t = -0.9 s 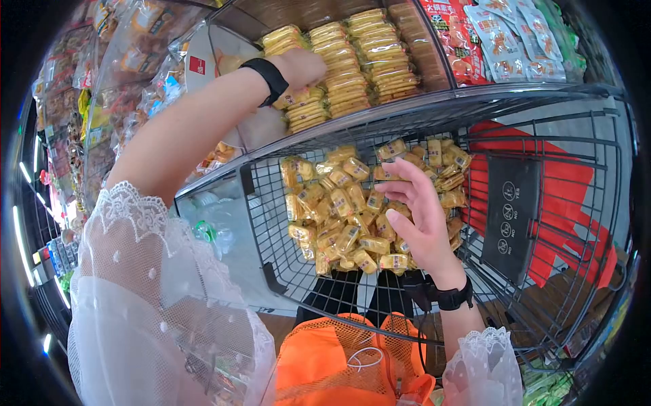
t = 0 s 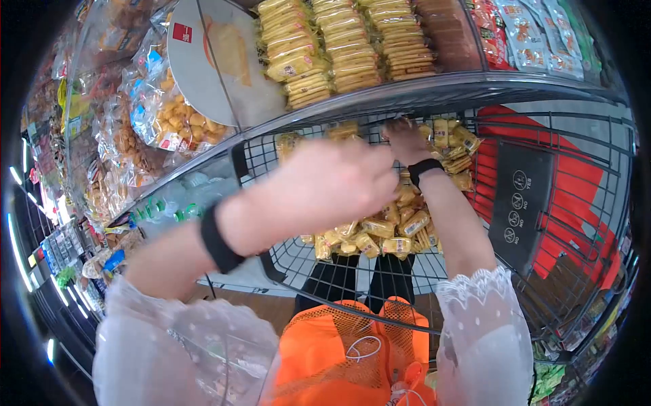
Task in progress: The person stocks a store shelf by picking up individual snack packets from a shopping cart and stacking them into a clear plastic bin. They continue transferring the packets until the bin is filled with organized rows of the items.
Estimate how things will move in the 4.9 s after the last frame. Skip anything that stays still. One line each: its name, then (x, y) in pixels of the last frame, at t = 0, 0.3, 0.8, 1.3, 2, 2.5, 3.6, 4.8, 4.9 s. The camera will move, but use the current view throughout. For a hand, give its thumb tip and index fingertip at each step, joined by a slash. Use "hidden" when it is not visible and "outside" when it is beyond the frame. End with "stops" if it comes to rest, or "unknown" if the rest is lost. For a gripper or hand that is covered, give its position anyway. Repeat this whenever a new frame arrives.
small stack of yellow snack packets: hidden hidden (315, 184) (324, 173) (327, 182) (331, 166) (302, 96) (326, 89) (325, 89)
left hand: (378, 197)/(369, 186) (360, 185)/(355, 182) (312, 166)/(314, 162) (308, 158)/(325, 159) (319, 174)/(334, 169) (328, 176)/(325, 161) (281, 105)/(294, 69) (311, 98)/(289, 106) (305, 96)/(290, 104)
right hand: (392, 137)/(389, 124) (402, 137)/(404, 129) (386, 161)/(389, 144) (327, 170)/(332, 162) (359, 155)/(369, 146) (338, 163)/(339, 157) (362, 184)/(362, 136) (465, 170)/(454, 129) (459, 173)/(448, 133)

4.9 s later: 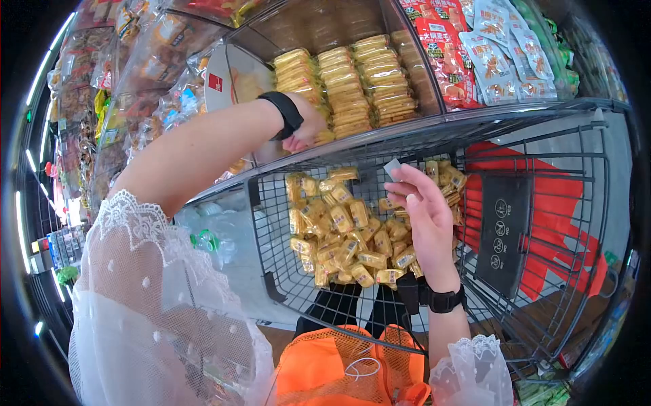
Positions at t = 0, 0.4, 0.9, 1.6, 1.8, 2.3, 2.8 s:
small stack of yellow snack packets: (322, 136) (307, 141) (314, 145) (303, 141) (309, 138) stops
left hand: (307, 141)/(296, 147) (306, 131)/(307, 131) (298, 140)/(328, 135) (318, 140)/(322, 135) (314, 130)/(314, 126) (312, 121)/(315, 123) (324, 119)/(325, 118)
right hand: (412, 195)/(405, 167) (415, 194)/(404, 172) (421, 191)/(412, 170) (407, 193)/(399, 173) (405, 195)/(397, 175) (398, 198)/(388, 177) (388, 201)/(379, 182)

